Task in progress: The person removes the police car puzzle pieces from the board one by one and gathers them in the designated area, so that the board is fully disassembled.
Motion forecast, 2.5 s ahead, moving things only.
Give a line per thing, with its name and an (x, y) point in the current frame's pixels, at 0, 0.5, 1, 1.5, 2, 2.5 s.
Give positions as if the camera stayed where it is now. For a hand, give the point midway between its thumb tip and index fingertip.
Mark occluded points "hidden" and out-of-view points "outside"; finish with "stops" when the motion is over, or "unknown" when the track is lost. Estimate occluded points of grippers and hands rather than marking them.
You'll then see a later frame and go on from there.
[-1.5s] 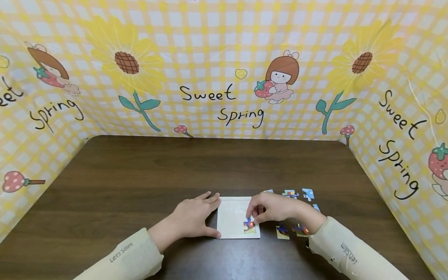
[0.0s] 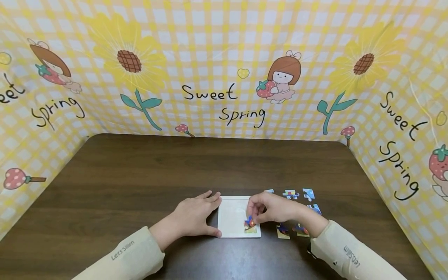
blue and yellow corner puzzle piece: (251, 226) (250, 226) (255, 221) (270, 214) (295, 217) (316, 221)
right hand: (244, 218) (243, 217) (247, 213) (262, 207) (286, 209) (306, 212)

